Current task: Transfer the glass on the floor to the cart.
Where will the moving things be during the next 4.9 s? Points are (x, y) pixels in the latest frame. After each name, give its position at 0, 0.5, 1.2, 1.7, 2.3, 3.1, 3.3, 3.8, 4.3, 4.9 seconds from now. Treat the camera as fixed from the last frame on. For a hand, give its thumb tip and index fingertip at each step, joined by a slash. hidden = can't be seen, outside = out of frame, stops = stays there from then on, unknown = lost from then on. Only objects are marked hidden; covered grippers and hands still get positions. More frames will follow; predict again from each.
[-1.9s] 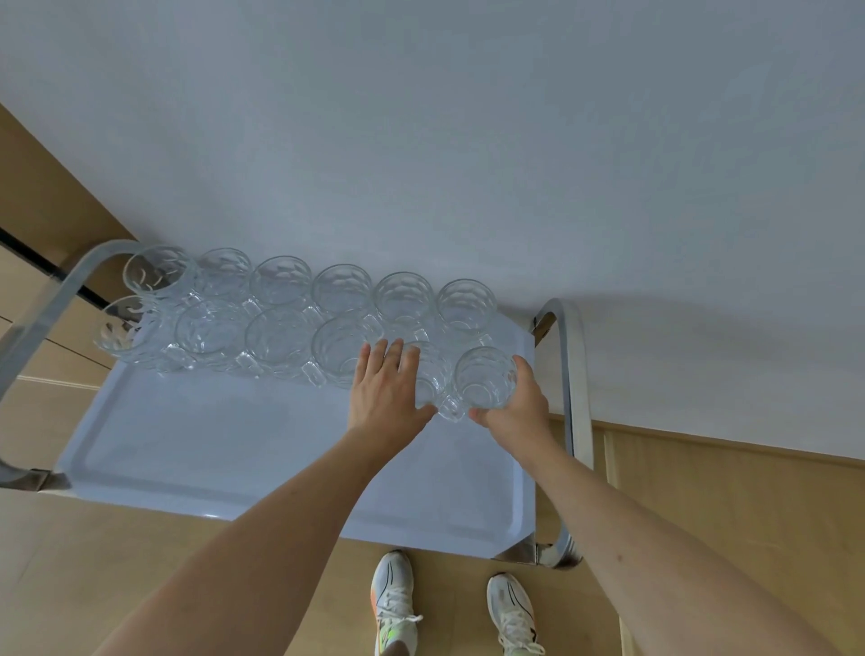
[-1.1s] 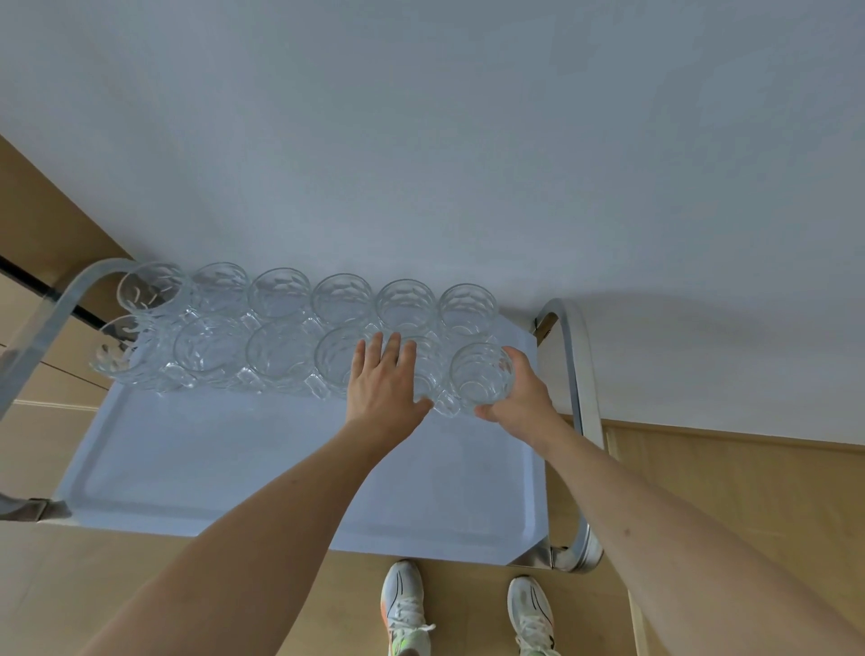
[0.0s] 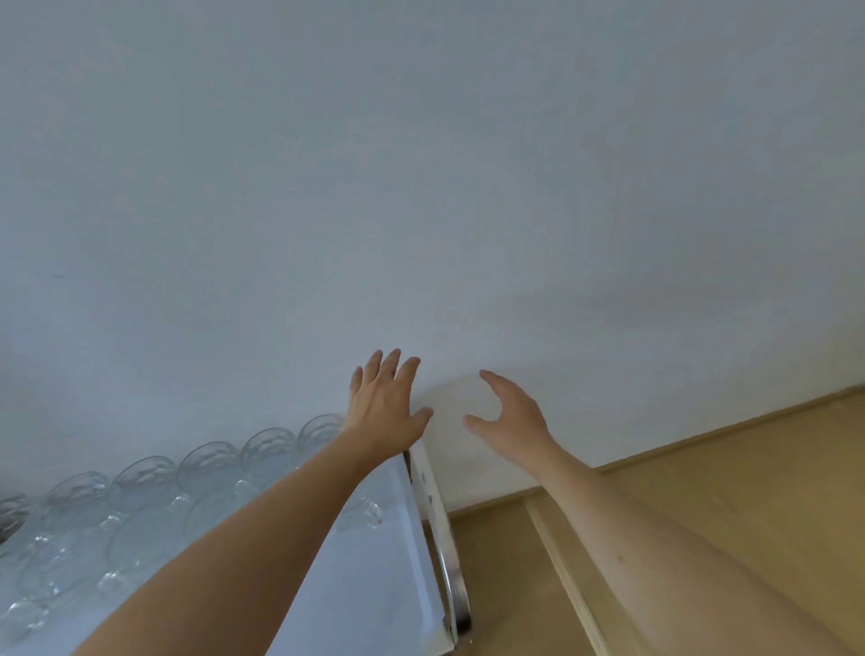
left hand: (429, 402)/(412, 353) (750, 371)/(731, 309) outside outside outside outside outside outside outside outside
right hand: (463, 413)/(483, 367) (781, 413)/(817, 371) outside outside outside outside outside outside outside outside

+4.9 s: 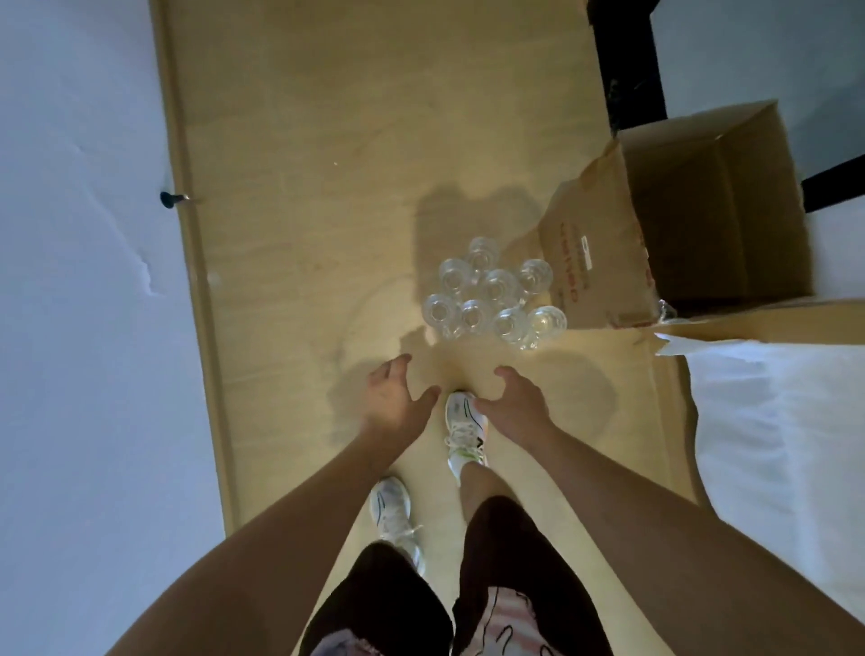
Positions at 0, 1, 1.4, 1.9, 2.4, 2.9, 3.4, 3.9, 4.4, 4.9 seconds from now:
clear glass mug: (439, 312) (439, 312) (440, 309) (425, 323) (389, 268) hidden hidden hidden hidden hidden
clear glass mug: (473, 317) (473, 317) (476, 316) (474, 327) (473, 271) hidden hidden hidden hidden hidden
left hand: (436, 387)/(406, 358) (450, 334)/(442, 337) (452, 338)/(453, 334) (424, 337)/(429, 346) (381, 286)/(380, 319) unknown
right hand: (475, 400)/(498, 370) (451, 338)/(452, 337) (454, 333)/(452, 336) (464, 339)/(467, 349) (462, 291)/(465, 317) unknown

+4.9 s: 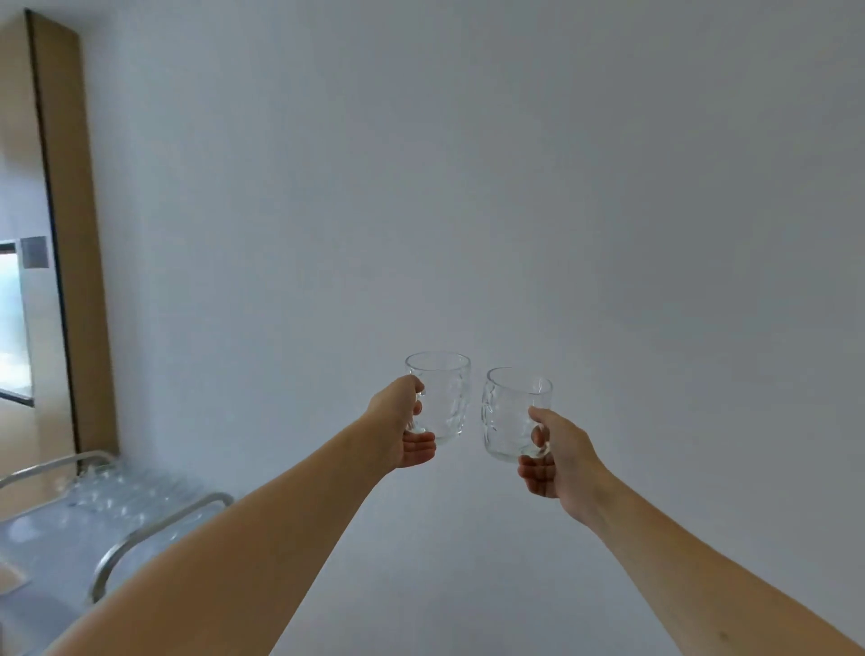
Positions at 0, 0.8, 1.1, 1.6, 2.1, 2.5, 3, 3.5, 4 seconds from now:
clear glass mug: (438, 395) (68, 450) (1, 449) outside outside outside outside outside outside
clear glass mug: (516, 413) (168, 432) (115, 421) (52, 450) outside outside outside (11, 486) (25, 485)
left hand: (422, 395)/(424, 414) (51, 456)/(57, 479) outside outside outside outside outside outside outside
right hand: (530, 414)/(539, 443) (191, 431)/(198, 449) (137, 423)/(142, 438) (70, 457)/(74, 469) outside outside outside (20, 499)/(14, 506) (33, 500)/(22, 507)

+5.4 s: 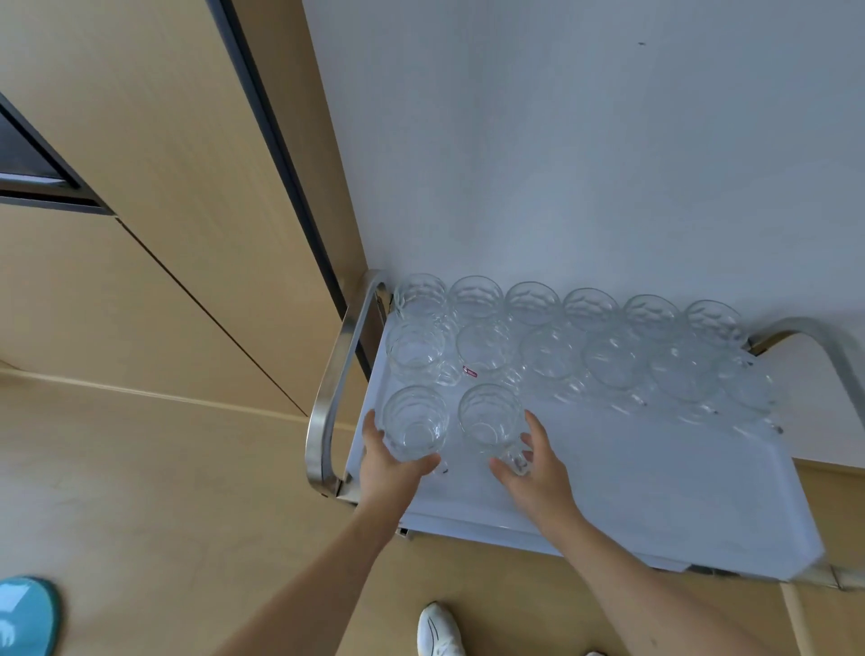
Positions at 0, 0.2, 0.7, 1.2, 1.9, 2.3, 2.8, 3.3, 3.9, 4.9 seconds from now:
clear glass mug: (415, 419) (417, 419) (419, 401) (419, 400) (479, 468) hidden hidden hidden hidden hidden
left hand: (441, 455)/(376, 407) (435, 454)/(390, 393) (438, 432)/(397, 381) (447, 428)/(390, 373) (791, 432)/(757, 345) outside unknown
right hand: (487, 459)/(521, 413) (472, 455)/(511, 410) (470, 442)/(508, 402) (471, 438)/(524, 388) (804, 467)/outside outside unknown

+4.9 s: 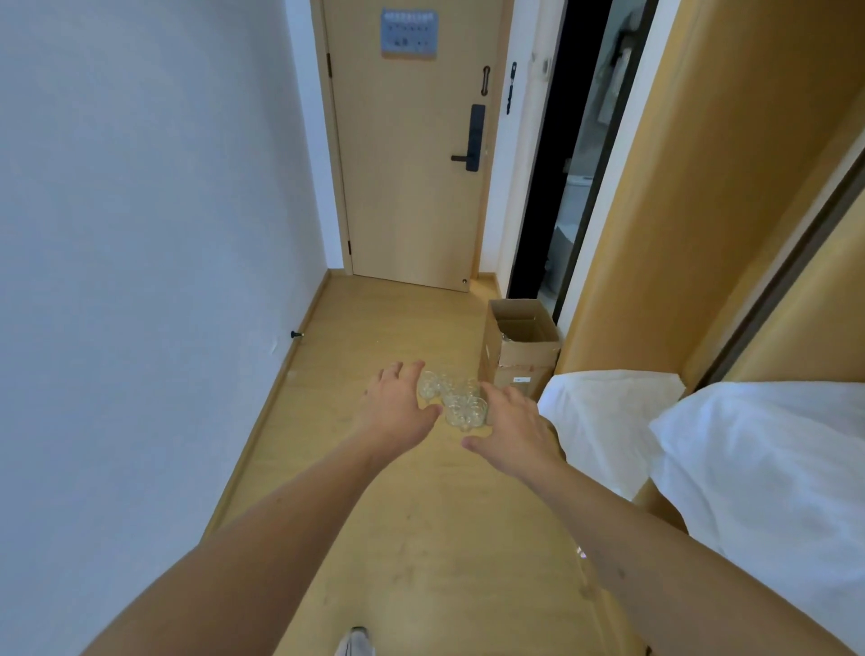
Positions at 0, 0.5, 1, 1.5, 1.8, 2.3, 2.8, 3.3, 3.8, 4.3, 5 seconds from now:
clear glass mug: (458, 417) (458, 417) (458, 417) (458, 417) (458, 417) (458, 417) (456, 415) (457, 415) (453, 416) (448, 352) (411, 215)
clear glass mug: (476, 411) (476, 411) (476, 411) (476, 411) (476, 411) (476, 411) (476, 411) (478, 410) (477, 409) (474, 346) (448, 217)
left hand: (439, 403)/(417, 360) (414, 325)/(405, 297) (418, 321)/(414, 302) (451, 318)/(443, 304) (454, 321)/(444, 310) (452, 374)/(444, 363) (452, 412)/(450, 399) (464, 407)/(456, 395) (455, 411)/(450, 396) (453, 343)/(444, 327) (431, 207)/(406, 193)
right hand: (460, 437)/(483, 380) (428, 350)/(455, 316) (440, 335)/(465, 314) (469, 333)/(488, 324) (473, 339)/(489, 333) (463, 392)/(478, 389) (463, 417)/(473, 422) (463, 417)/(461, 419) (467, 415)/(467, 418) (467, 352)/(468, 356) (445, 212)/(453, 224)

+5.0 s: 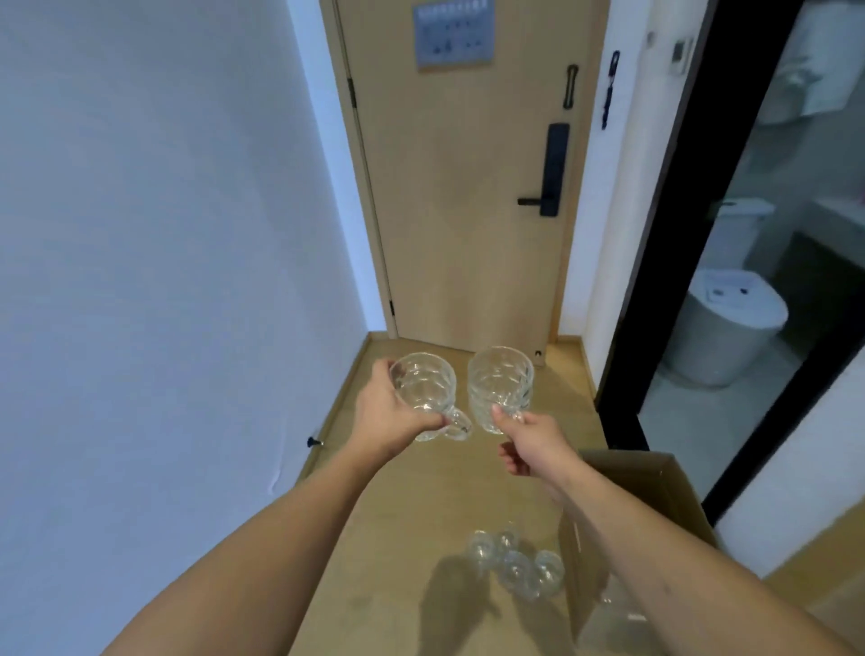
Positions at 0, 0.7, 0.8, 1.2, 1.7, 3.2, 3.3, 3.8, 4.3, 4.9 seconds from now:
clear glass mug: (424, 392) outside outside hidden hidden hidden hidden hidden hidden hidden
clear glass mug: (500, 387) outside outside hidden hidden hidden hidden hidden hidden hidden
left hand: (454, 421)/(405, 368) outside unknown
right hand: (491, 405)/(510, 407) outside outside unknown

